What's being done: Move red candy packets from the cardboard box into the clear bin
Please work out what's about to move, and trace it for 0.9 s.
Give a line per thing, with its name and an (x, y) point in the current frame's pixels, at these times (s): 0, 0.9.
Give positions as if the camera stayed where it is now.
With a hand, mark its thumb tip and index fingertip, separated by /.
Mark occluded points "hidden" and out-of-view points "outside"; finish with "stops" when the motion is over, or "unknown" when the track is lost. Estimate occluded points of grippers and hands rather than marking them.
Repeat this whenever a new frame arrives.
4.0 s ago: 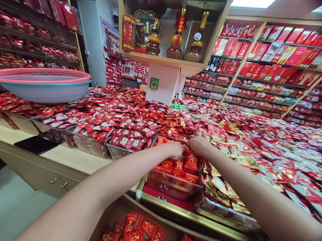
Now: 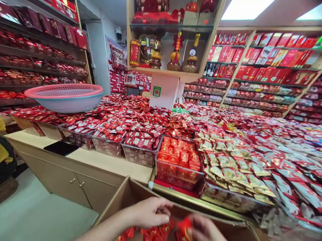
left hand: (168, 222)/(175, 211) (181, 208)/(181, 193)

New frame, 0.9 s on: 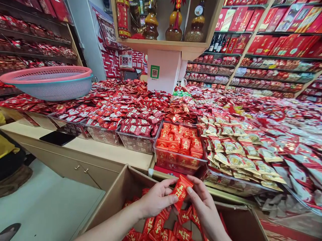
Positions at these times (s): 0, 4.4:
left hand: (180, 199)/(181, 182) (184, 215)/(186, 193)
right hand: (189, 189)/(187, 180) (182, 192)/(186, 198)

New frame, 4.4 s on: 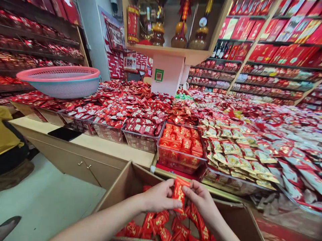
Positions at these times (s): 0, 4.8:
red candy packets with gold lettering: (180, 193) (176, 203)
left hand: (184, 208)/(187, 190) (168, 220)/(176, 194)
right hand: (183, 188)/(186, 195) (174, 196)/(173, 198)

